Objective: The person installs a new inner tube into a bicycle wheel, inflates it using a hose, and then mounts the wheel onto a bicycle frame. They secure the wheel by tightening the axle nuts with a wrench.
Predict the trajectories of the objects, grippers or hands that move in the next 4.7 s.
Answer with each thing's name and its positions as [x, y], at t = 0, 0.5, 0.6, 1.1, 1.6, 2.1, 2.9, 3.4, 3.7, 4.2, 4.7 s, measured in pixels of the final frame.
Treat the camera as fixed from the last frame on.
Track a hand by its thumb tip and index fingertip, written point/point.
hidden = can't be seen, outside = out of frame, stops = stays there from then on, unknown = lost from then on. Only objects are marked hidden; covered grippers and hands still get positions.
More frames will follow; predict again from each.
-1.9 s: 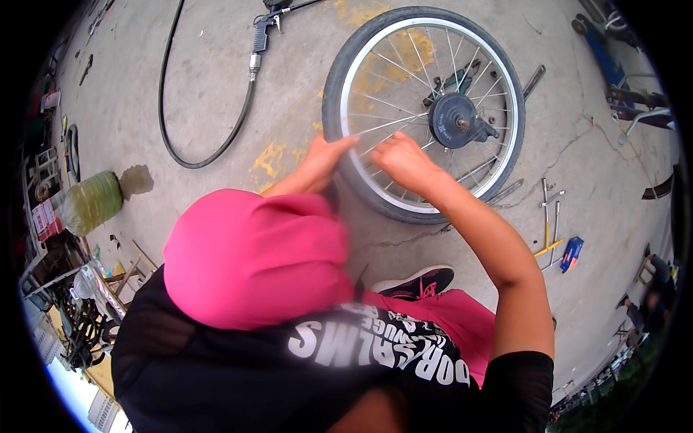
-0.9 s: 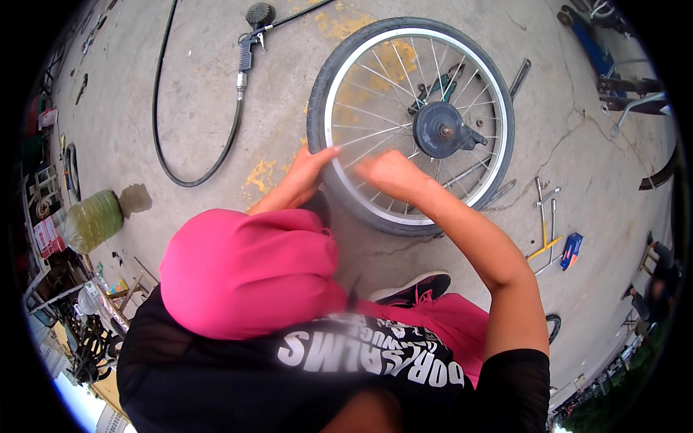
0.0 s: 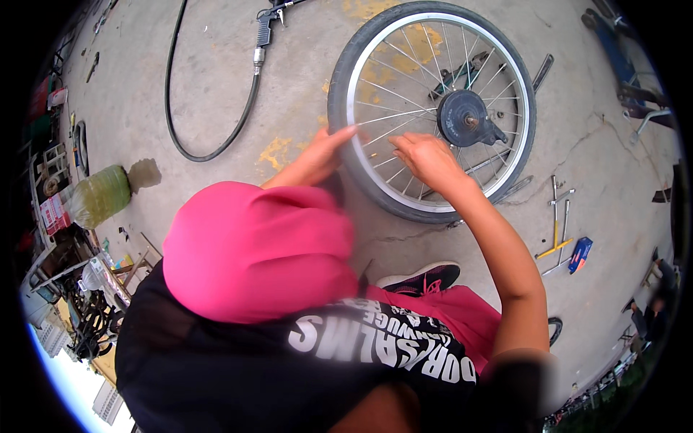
left hand: [356, 131]/[360, 128] [361, 161]/[361, 146] [360, 161]/[360, 146] [361, 158]/[359, 147] [360, 153]/[364, 144] [361, 156]/[364, 145] [360, 156]/[361, 145] [360, 154]/[362, 145] [362, 152]/[371, 142] [369, 144]/[372, 135] [373, 147]/[375, 136]
right hand: [397, 156]/[398, 146] [389, 159]/[382, 157] [393, 155]/[387, 154] [391, 153]/[387, 150] [388, 158]/[386, 157] [388, 161]/[387, 159] [373, 160]/[372, 160] [392, 155]/[379, 149] [386, 159]/[374, 154] [394, 148]/[391, 146] [397, 134]/[400, 135]

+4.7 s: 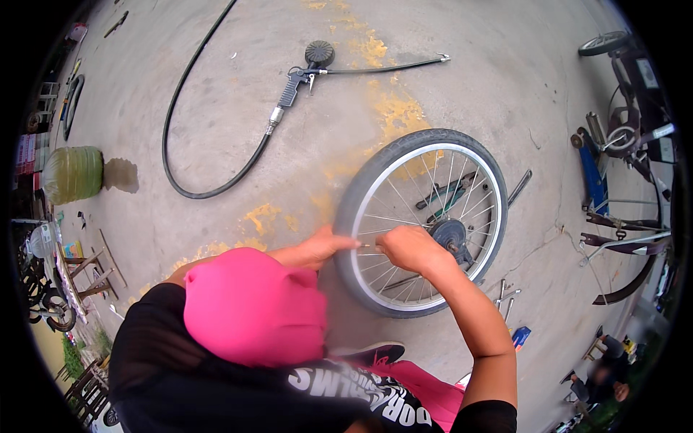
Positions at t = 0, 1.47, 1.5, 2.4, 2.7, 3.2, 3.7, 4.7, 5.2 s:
tire inflator gun with gauge and hose: [296, 81] [552, 59] [556, 74] [505, 208] [505, 207] [504, 205] [505, 222] [491, 193] [493, 191]
left hand: [359, 244]/[361, 230] [355, 239]/[356, 233] [355, 239]/[355, 231] [352, 217]/[351, 216] [355, 219]/[354, 215] [357, 219]/[356, 216] [357, 222]/[359, 219] stops
right hand: [385, 240]/[385, 239] [587, 96]/[586, 108] [587, 112]/[586, 122] [459, 260]/[462, 246] [412, 302]/[404, 288] [422, 319]/[417, 303] [405, 242]/[408, 214] [387, 248]/[392, 237] [391, 239]/[395, 238]

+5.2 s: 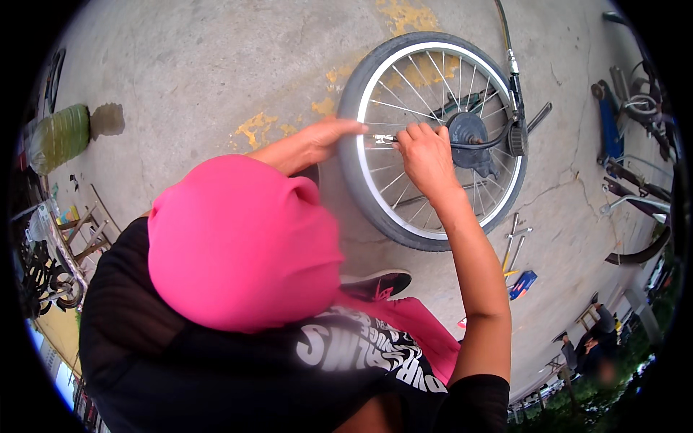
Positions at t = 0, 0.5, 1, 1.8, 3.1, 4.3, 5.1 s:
tire inflator gun with gauge and hose: [518, 102] [521, 104] [514, 100] [514, 99] [529, 120] [520, 105] [531, 112]
left hand: [365, 128]/[367, 124] [364, 127]/[366, 126] [359, 128]/[359, 128] [364, 108]/[362, 118] [357, 142]/[353, 137] [360, 149]/[357, 147] [358, 151]/[356, 148]
right hand: [401, 146]/[406, 145] [394, 150]/[400, 142] [507, 94]/[528, 95] [501, 90]/[518, 99] [478, 195]/[492, 193] [503, 95]/[516, 101] [511, 102]/[529, 105]

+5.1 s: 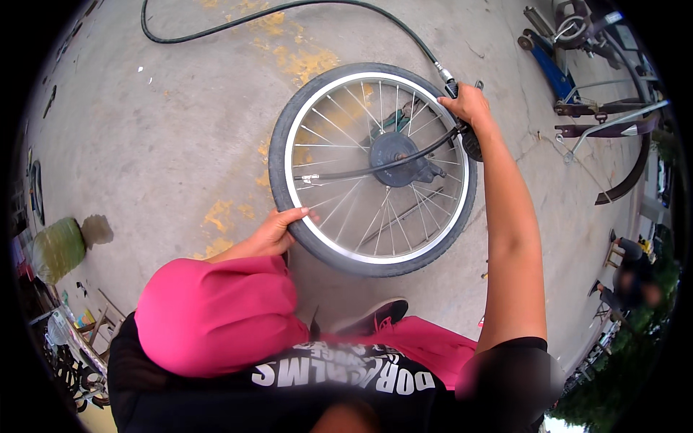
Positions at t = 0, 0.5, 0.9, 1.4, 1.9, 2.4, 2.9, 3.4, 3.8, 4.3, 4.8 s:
spoked bicycle wheel with tire: [374, 169] [373, 170] [373, 170] [374, 172] [371, 170] [373, 171] [375, 169] [501, 83] [522, 96] [516, 80] [519, 79]
tire inflator gun with gauge and hose: [457, 103] [457, 112] [461, 119] [472, 108] [461, 122] [466, 130] [482, 131] [500, 150] [511, 162] [508, 153] [517, 156]
left hand: [306, 210]/[306, 207] [306, 210]/[306, 206] [307, 209]/[307, 205] [302, 202]/[304, 203] [295, 193]/[293, 191] [299, 211]/[302, 206] [295, 227]/[318, 207] [566, 36]/[549, 52] [614, 69]/[589, 62] [601, 35]/[575, 35] [597, 22]/[579, 32]
right hand: [438, 101]/[458, 96] [442, 120]/[459, 95] [446, 123]/[463, 99] [452, 105]/[471, 99] [447, 124]/[461, 110] [479, 159]/[475, 160] [492, 142]/[487, 145] [518, 146]/[506, 145] [526, 156]/[511, 158] [531, 152]/[517, 151] [537, 152]/[523, 151]

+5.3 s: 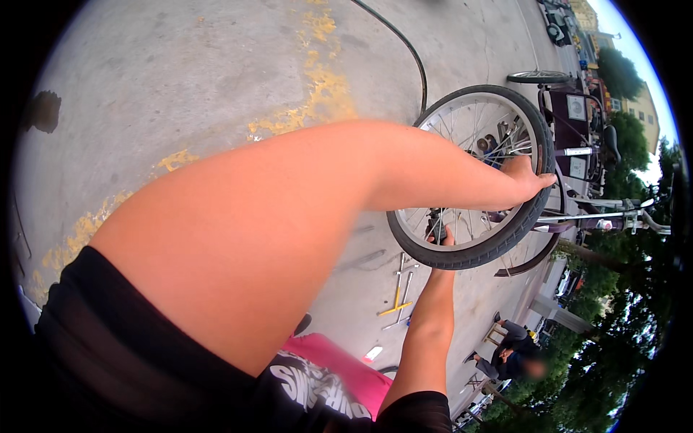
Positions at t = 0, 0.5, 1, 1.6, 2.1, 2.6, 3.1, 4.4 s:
spoked bicycle wheel with tire: [471, 175] [453, 180] [325, 157] [313, 161] stops
tire inflator gun with gauge and hose: [435, 223] [419, 228] [394, 199] [392, 194] [393, 194] [393, 194] [412, 186] [414, 186]
left hand: [553, 179]/[533, 177] [511, 215]/[497, 194] [272, 151]/[273, 157] [240, 148]/[246, 146] [272, 100]/[257, 95] [269, 105]/[253, 95] [262, 116]/[252, 93] [255, 125]/[242, 99]
right hand: [448, 227]/[436, 224] [431, 224]/[420, 223] [384, 209]/[375, 213] [375, 182]/[404, 185] [381, 183]/[405, 185] [384, 183]/[405, 185] [399, 179]/[427, 181] [404, 174]/[423, 181]

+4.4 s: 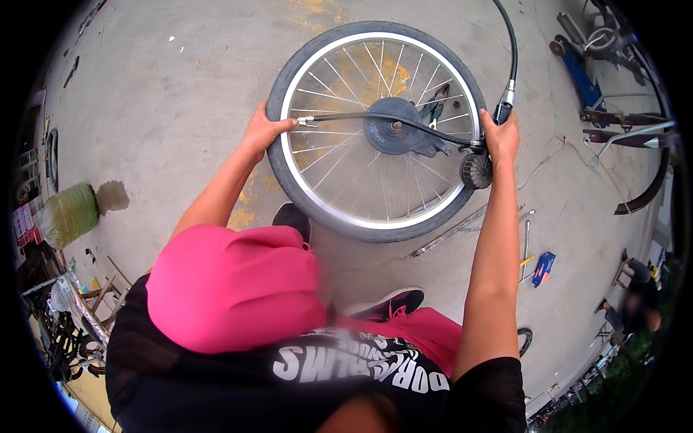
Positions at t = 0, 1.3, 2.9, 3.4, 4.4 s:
tire inflator gun with gauge and hose: [499, 122] [474, 126] [493, 70] stops
left hand: [296, 122]/[276, 103] [294, 112]/[283, 98] [296, 115]/[287, 99] [300, 115]/[301, 93] [311, 130]/[321, 119]
right hand: [483, 111]/[508, 112] [487, 143]/[479, 108] [485, 78]/[473, 81] [484, 83]/[473, 86] [479, 80]/[464, 83]

